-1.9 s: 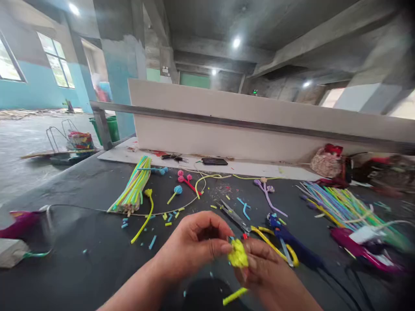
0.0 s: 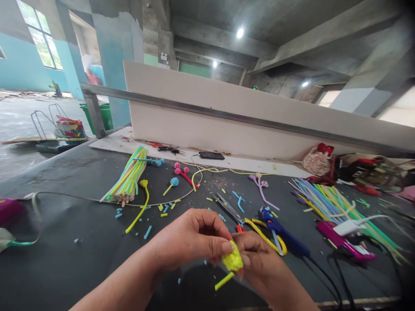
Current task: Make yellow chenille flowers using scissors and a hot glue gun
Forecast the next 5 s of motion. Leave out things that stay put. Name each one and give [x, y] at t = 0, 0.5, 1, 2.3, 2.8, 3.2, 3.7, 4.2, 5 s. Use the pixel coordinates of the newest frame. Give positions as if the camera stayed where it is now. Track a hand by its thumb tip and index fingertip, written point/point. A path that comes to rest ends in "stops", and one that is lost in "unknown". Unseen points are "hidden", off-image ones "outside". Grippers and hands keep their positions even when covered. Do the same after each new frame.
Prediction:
yellow chenille flower with stem: [232, 258] [236, 228] [233, 223] [247, 229] [235, 230] [230, 224] [229, 228] [229, 223] [229, 223]
left hand: [237, 248]/[227, 244] [230, 230]/[223, 223] [220, 218]/[216, 216] [218, 228]/[225, 229] [223, 231]/[232, 235] [220, 226]/[228, 231] [220, 228]/[227, 236] [218, 226]/[228, 229] [217, 224]/[227, 227]
right hand: [241, 257]/[238, 270] [242, 233]/[236, 243] [239, 230]/[229, 236] [250, 237]/[246, 252] [238, 238]/[237, 250] [235, 232]/[233, 245] [234, 233]/[236, 244] [233, 230]/[236, 244] [233, 231]/[238, 248]

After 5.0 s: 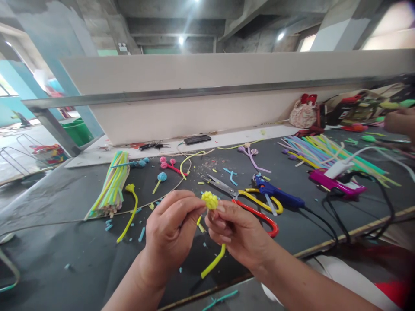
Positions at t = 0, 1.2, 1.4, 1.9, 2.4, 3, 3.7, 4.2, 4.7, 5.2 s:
yellow chenille flower with stem: [209, 202] [207, 220] [208, 220] [209, 218] [208, 213] [216, 198] [204, 197] [220, 206] stops
left hand: [198, 207]/[206, 207] [201, 213]/[200, 215] [203, 217]/[201, 214] [201, 217]/[201, 215] [200, 209]/[202, 203] [215, 214]/[213, 195] [205, 203]/[212, 209] [222, 217]/[213, 231] [217, 213]/[205, 233] [208, 216]/[215, 218]
right hand: [216, 209]/[223, 224] [217, 220]/[220, 230] [217, 219]/[222, 231] [216, 217]/[221, 228] [216, 215]/[220, 225] [222, 204]/[218, 214] [229, 198]/[229, 203] [220, 213]/[215, 198] [220, 217]/[216, 200] [219, 217]/[214, 200]

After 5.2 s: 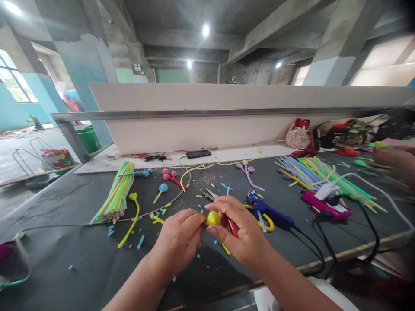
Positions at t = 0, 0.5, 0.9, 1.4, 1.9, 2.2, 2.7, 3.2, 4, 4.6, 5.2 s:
yellow chenille flower with stem: [213, 219] [210, 219] [210, 218] [212, 217] [206, 217] [210, 216] [209, 214] [212, 212] [205, 191] [227, 196] [220, 198]
left hand: [202, 225]/[208, 228] [204, 225]/[207, 226] [208, 224]/[207, 225] [208, 224]/[202, 234] [206, 222]/[205, 229] [207, 218]/[206, 220] [207, 217]/[199, 214] [209, 220]/[207, 223] [199, 195]/[205, 203] [226, 200]/[218, 204] [216, 200]/[211, 203]
right hand: [211, 227]/[207, 211] [211, 218]/[210, 216] [211, 218]/[211, 216] [214, 219]/[209, 209] [212, 228]/[209, 214] [211, 220]/[213, 221] [211, 217]/[214, 227] [214, 218]/[219, 234] [229, 203]/[219, 201] [227, 201]/[222, 198] [221, 201]/[219, 209]

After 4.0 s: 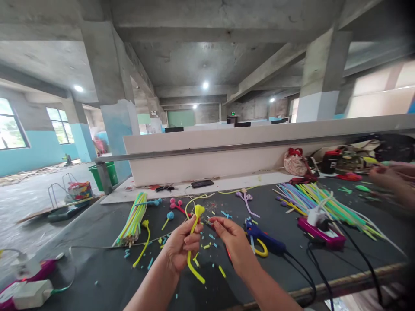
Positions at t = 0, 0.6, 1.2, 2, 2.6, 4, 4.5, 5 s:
yellow chenille flower with stem: [198, 213] [215, 217] [210, 219] [209, 222] [210, 220] [198, 214] [202, 214] [214, 222]
left hand: [194, 217]/[198, 222] [214, 220]/[209, 225] [206, 221]/[204, 224] [205, 222]/[204, 227] [208, 220]/[207, 226] [200, 217]/[198, 221] [203, 218]/[202, 223] [215, 228]/[217, 231]
right hand: [214, 221]/[209, 221] [214, 220]/[211, 219] [211, 221]/[210, 229] [206, 227]/[209, 234] [209, 224]/[211, 230] [201, 234]/[203, 242] [214, 225]/[213, 222] [212, 225]/[209, 221]

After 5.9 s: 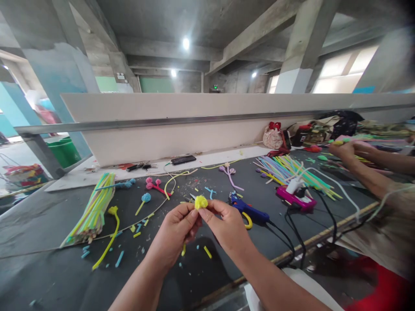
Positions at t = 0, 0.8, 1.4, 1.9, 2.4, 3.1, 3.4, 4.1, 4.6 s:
yellow chenille flower with stem: [201, 204] [202, 205] [200, 205] [198, 203] [203, 210] [206, 214] [200, 213] [202, 212] [205, 203]
left hand: [200, 208]/[202, 217] [198, 208]/[198, 220] [197, 208]/[200, 217] [194, 206]/[198, 214] [197, 210]/[196, 226] [202, 219]/[205, 221] [198, 218]/[198, 226] [197, 215]/[195, 228] [194, 207]/[205, 216]
right hand: [200, 209]/[197, 208] [198, 210]/[194, 213] [209, 203]/[201, 203] [211, 206]/[209, 198] [207, 214]/[198, 204] [207, 220]/[201, 204] [205, 222]/[205, 194] [202, 218]/[196, 203] [207, 205]/[205, 189]

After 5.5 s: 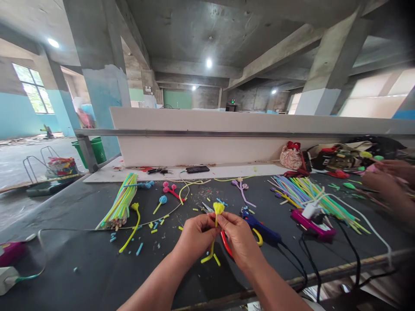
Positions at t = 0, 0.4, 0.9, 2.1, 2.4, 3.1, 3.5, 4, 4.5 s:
yellow chenille flower with stem: [218, 211] [222, 208] [189, 199] [197, 203] stops
blue hot glue gun: [263, 230] [263, 230] hidden [235, 231] [232, 230] [232, 230] [233, 232] [229, 230] [236, 233]
left hand: [220, 230]/[215, 234] [219, 217]/[218, 219] [192, 199]/[194, 207] [197, 210]/[193, 219] [198, 211]/[194, 221] [198, 212]/[194, 222] [197, 210]/[193, 221] [196, 211]/[194, 220] [196, 210]/[195, 217]
right hand: [217, 215]/[210, 213] [220, 214]/[219, 218] [245, 212]/[243, 214] [222, 234]/[220, 231] [220, 234]/[220, 228] [217, 236]/[219, 234] [222, 229]/[219, 232] [219, 233]/[219, 232] [221, 231]/[221, 230]

